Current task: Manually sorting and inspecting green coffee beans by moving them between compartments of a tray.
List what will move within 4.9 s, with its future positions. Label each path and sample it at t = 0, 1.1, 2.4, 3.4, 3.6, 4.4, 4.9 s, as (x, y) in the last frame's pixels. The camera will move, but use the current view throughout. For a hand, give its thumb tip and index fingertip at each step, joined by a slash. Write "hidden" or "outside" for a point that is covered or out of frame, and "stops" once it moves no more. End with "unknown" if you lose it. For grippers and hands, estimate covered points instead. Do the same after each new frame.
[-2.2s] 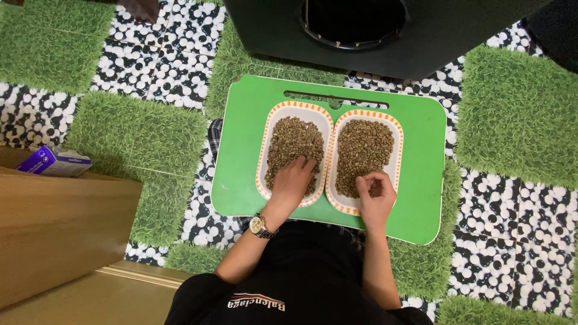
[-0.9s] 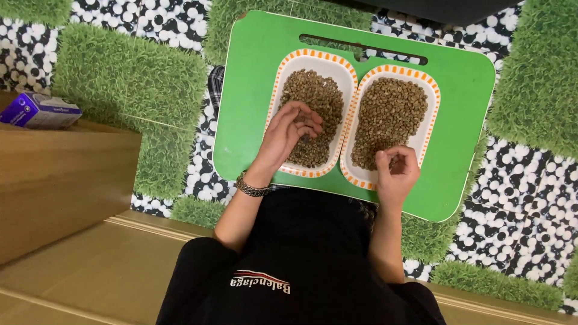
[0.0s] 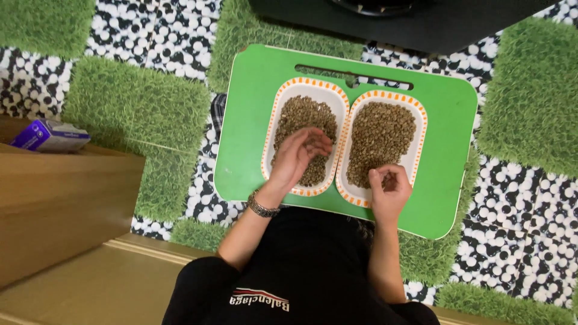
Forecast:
green coffee bean: (313, 144) (363, 167) (366, 164) (369, 165) stops
left hand: (304, 132)/(320, 131) (356, 158)/(370, 156) (357, 158)/(370, 150) (365, 164)/(378, 157) (365, 164)/(378, 156) (359, 162)/(374, 156) (356, 160)/(371, 157)
right hand: (373, 170)/(379, 173) (354, 168)/(367, 153) (358, 166)/(384, 154) (364, 168)/(379, 153) (366, 169)/(379, 155) (368, 166)/(379, 155) (371, 167)/(381, 157)

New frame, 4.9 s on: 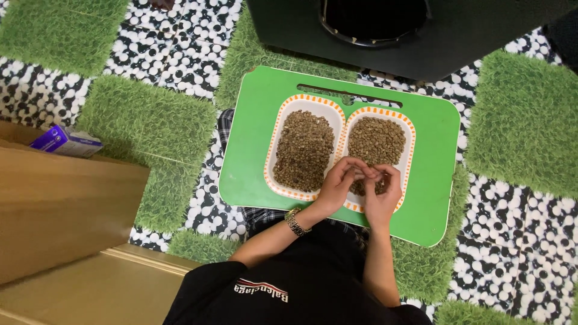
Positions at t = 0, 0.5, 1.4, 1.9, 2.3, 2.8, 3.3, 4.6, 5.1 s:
left hand: (353, 169)/(367, 165) (343, 177)/(351, 168) (350, 175)/(356, 165) (355, 171)/(356, 159) (366, 177)/(366, 159) (368, 179)/(369, 162) (370, 182)/(369, 166) (367, 174)/(372, 168) (312, 171)/(304, 156)
right hand: (367, 176)/(376, 166) (341, 182)/(353, 167) (351, 186)/(358, 177) (350, 179)/(354, 172) (351, 180)/(356, 172) (349, 173)/(354, 171) (352, 172)/(354, 173) (369, 172)/(370, 173) (371, 169)/(375, 170)

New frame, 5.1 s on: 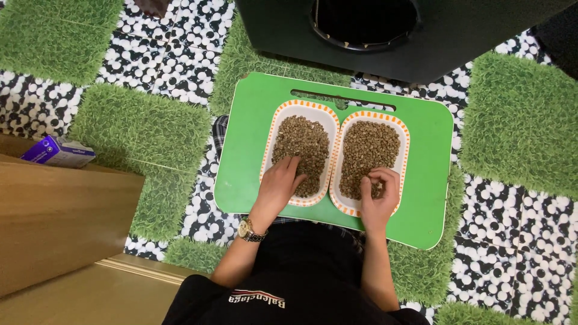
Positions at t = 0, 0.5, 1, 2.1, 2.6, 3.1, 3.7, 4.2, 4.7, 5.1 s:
green coffee bean: hidden hidden hidden hidden hidden (320, 186) (364, 182) (369, 184) hidden hidden
left hand: (307, 176)/(299, 161) (305, 167)/(300, 168) (301, 166)/(300, 165) (298, 166)/(295, 170) (302, 170)/(298, 171) (321, 184)/(318, 182) (367, 184)/(360, 183) (365, 186)/(365, 180) (343, 176)/(343, 171) (311, 168)/(303, 157)
right hand: (366, 174)/(370, 175) (323, 175)/(327, 157) (311, 167)/(311, 160) (303, 169)/(306, 170) (339, 178)/(342, 177) (360, 184)/(360, 184) (363, 186)/(363, 188) (370, 184)/(370, 185) (370, 181)/(371, 180) (366, 181)/(367, 180)

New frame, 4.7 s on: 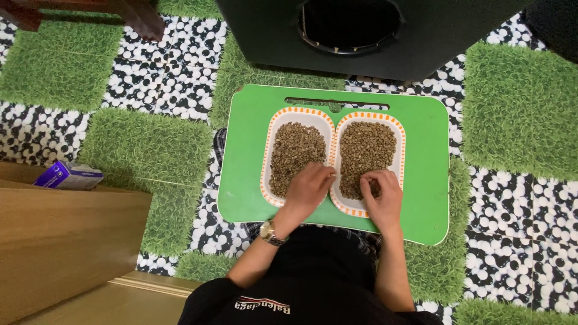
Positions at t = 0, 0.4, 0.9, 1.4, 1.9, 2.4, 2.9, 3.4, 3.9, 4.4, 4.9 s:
green coffee bean: hidden hidden hidden hidden (300, 174) (343, 184) (347, 186) hidden hidden hidden hidden
left hand: (335, 177)/(335, 171) (304, 172)/(295, 162) (300, 168)/(298, 166) (299, 169)/(298, 169) (303, 171)/(300, 173) (343, 182)/(345, 184) (348, 183)/(342, 187) (316, 171)/(311, 168) (315, 168)/(313, 161) stops
right hand: (363, 179)/(364, 178) (359, 179)/(359, 179) (357, 179)/(358, 178) (352, 181)/(350, 179) (343, 182)/(342, 182) (344, 186)/(341, 186) (348, 184)/(344, 186) (370, 179)/(363, 180) (366, 179)/(363, 176) (363, 178)/(360, 176) (358, 180)/(356, 178)

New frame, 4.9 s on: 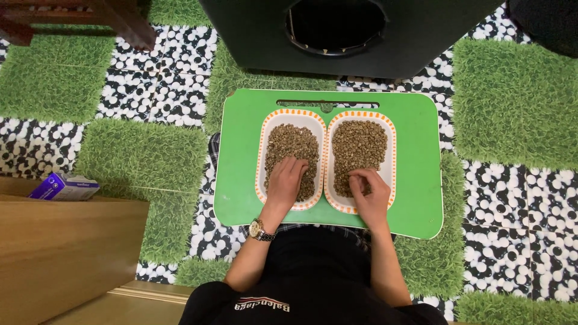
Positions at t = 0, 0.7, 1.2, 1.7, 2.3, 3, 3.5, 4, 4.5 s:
left hand: (308, 165)/(306, 165) (341, 179)/(345, 180) (344, 181)/(348, 179) (344, 179)/(347, 177) (349, 179)/(354, 165) (306, 174)/(297, 161) (301, 168)/(297, 171) (300, 168)/(299, 170) (313, 175)/(306, 175)
right hand: (352, 177)/(350, 175) (334, 189)/(346, 174) (340, 186)/(344, 174) (345, 182)/(347, 179) (355, 178)/(357, 174) (351, 174)/(351, 174) (350, 175)/(350, 175) stops

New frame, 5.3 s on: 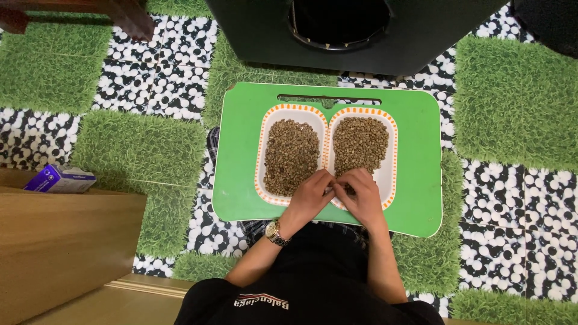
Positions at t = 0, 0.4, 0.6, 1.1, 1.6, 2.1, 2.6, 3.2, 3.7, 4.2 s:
left hand: (336, 185)/(333, 187) (336, 184)/(333, 183) (336, 180)/(336, 179) (334, 179)/(339, 163) (340, 181)/(341, 168) (320, 173)/(314, 162) (312, 168)/(311, 156) (305, 167)/(308, 163) (294, 175)/(311, 162) (298, 172)/(310, 164)
right hand: (333, 184)/(337, 184) (338, 180)/(338, 180) (346, 176)/(345, 176) (340, 180)/(341, 175) stops

